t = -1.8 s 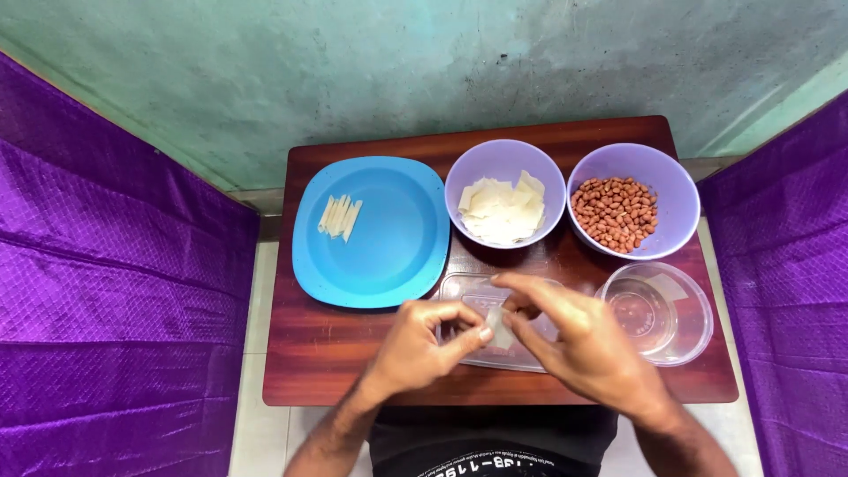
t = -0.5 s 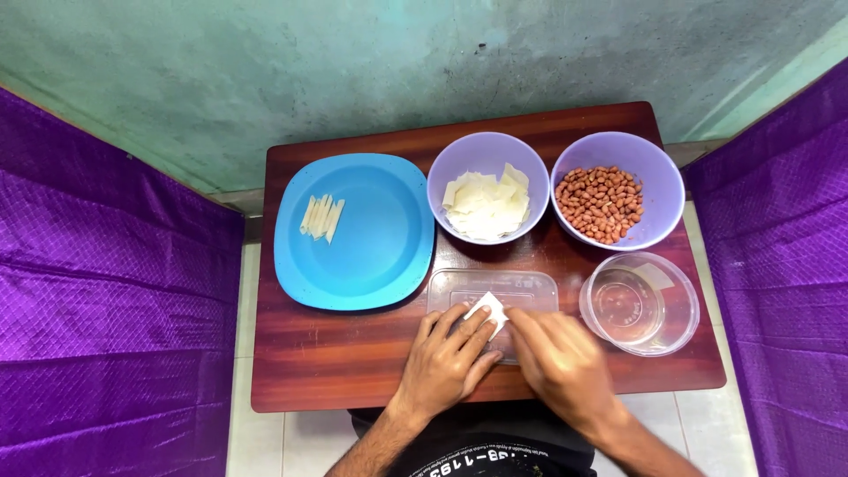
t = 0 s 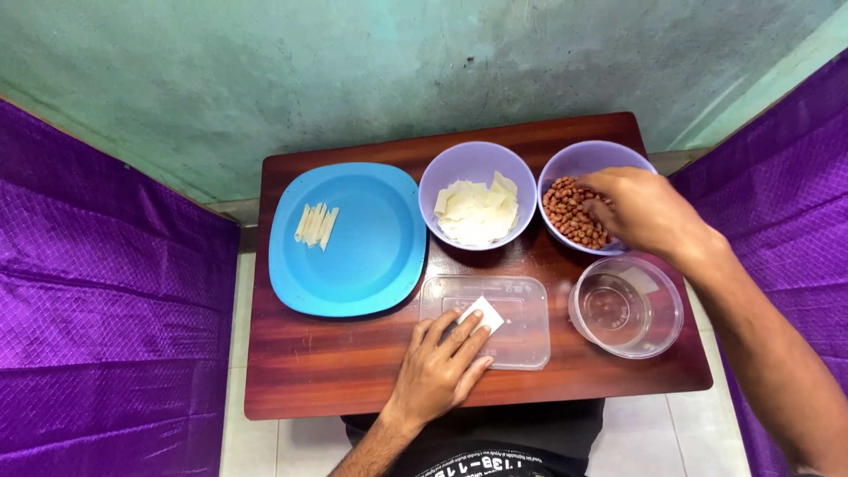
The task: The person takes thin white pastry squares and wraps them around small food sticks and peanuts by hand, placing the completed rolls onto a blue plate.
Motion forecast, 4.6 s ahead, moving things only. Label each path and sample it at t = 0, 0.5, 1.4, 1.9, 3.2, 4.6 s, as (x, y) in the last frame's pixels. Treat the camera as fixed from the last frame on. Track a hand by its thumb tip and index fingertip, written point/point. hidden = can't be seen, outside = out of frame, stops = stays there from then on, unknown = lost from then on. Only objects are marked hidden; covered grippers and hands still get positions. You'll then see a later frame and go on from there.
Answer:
left hand: (491, 356)/(486, 329) (490, 359)/(487, 350) (525, 323)/(520, 331) (570, 221)/(560, 215) (575, 230)/(581, 200) (570, 188)/(574, 186)
right hand: (598, 206)/(575, 182) (616, 200)/(599, 201) (577, 202)/(568, 198) (607, 196)/(608, 196) (616, 172)/(607, 168) (614, 175)/(614, 183)

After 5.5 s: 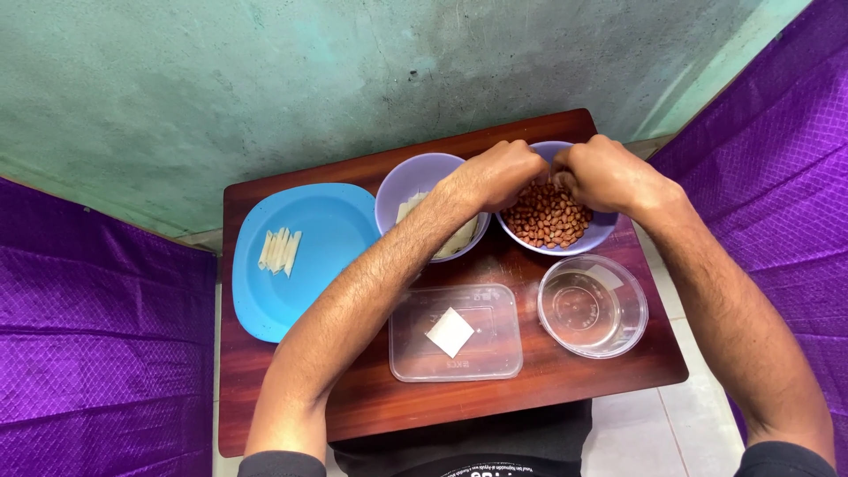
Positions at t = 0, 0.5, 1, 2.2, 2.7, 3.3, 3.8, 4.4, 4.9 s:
left hand: (519, 189)/(533, 187) (512, 185)/(536, 182) (511, 187)/(530, 189) (515, 208)/(537, 188) (522, 199)/(525, 195) (512, 225)/(510, 217) (439, 357)/(441, 349) (436, 365)/(434, 354) (437, 356)/(436, 353)
right hand: (560, 178)/(563, 175) (559, 185)/(563, 179) (544, 190)/(545, 185) (570, 187)/(577, 190) (540, 164)/(530, 169) (561, 170)/(554, 163) (515, 314)/(494, 306) (452, 352)/(447, 348) (450, 354)/(445, 351)

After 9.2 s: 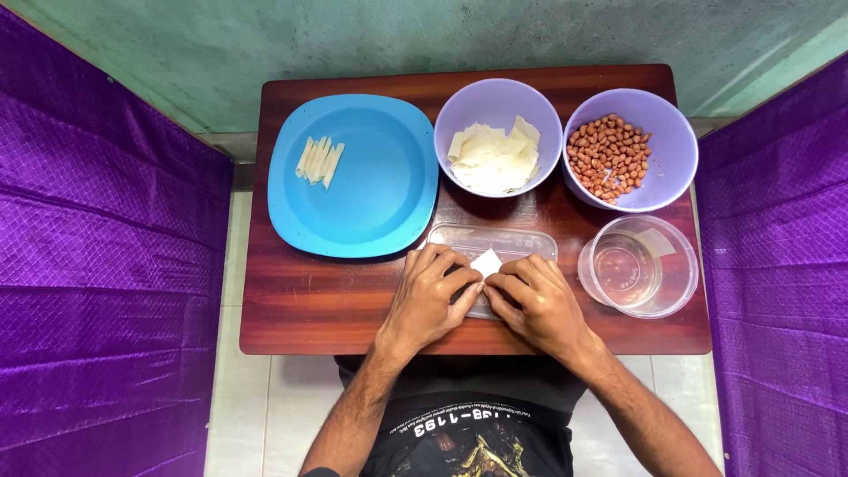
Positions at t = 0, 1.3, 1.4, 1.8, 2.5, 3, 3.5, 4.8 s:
left hand: (478, 285)/(477, 282) (482, 279)/(482, 277) (484, 281)/(483, 276) (482, 278)/(482, 275) (482, 272)/(481, 271) (483, 274)/(483, 268) (482, 266)/(483, 263) (481, 266)/(484, 254)
right hand: (489, 285)/(491, 284) (491, 279)/(496, 280) (491, 280)/(497, 282) (493, 278)/(497, 278) (495, 270)/(495, 270) (494, 270)/(497, 269) (495, 268)/(497, 265) (493, 260)/(496, 258)

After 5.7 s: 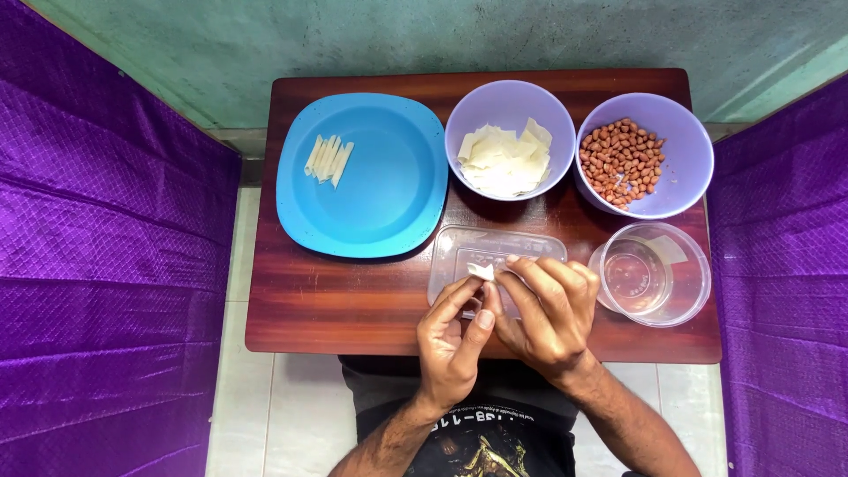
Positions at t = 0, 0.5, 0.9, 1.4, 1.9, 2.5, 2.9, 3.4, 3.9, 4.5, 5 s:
thin white pastry square: (481, 272) (472, 284) (465, 281) (463, 278) (464, 281) (485, 294) (462, 300) (430, 303) (420, 297) (425, 293) (426, 292)
left hand: (488, 312)/(484, 279) (479, 306)/(483, 286) (473, 295)/(478, 280) (461, 287)/(469, 270) (462, 289)/(471, 272) (484, 302)/(491, 290) (461, 306)/(470, 296) (427, 310)/(439, 303) (417, 303)/(429, 294) (426, 300)/(438, 292) (426, 299)/(438, 289)
right hand: (492, 283)/(501, 272) (479, 302)/(488, 287) (480, 309)/(483, 290) (543, 299)/(593, 269) (565, 308)/(623, 264) (529, 334)/(550, 322) (472, 347)/(496, 346) (447, 341)/(468, 336) (443, 335)/(462, 330) (437, 325)/(448, 310) (445, 326)/(458, 311)

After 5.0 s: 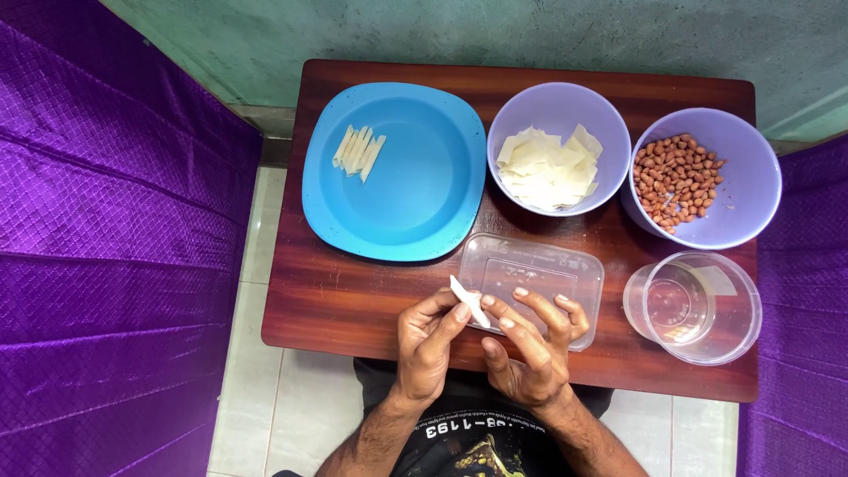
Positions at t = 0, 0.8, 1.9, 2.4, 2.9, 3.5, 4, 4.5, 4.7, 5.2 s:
thin white pastry square: (469, 302) (474, 304) (470, 298) (475, 304) (479, 301) (478, 300) (488, 299) (499, 307) stops
left hand: (466, 308)/(478, 297) (472, 311)/(483, 302) (483, 312)/(481, 304) (479, 312)/(477, 301) (479, 311)/(480, 296) (481, 310)/(478, 300) (489, 312)/(490, 296) (500, 316)/(500, 304) (502, 317)/(501, 303) (495, 316)/(488, 275)
right hand: (489, 342)/(504, 328) (469, 351)/(486, 289) (467, 353)/(483, 296) (473, 360)/(504, 290) (486, 322)/(506, 293) (527, 303)/(535, 290) (489, 312)/(510, 289) (495, 309)/(507, 296) stops

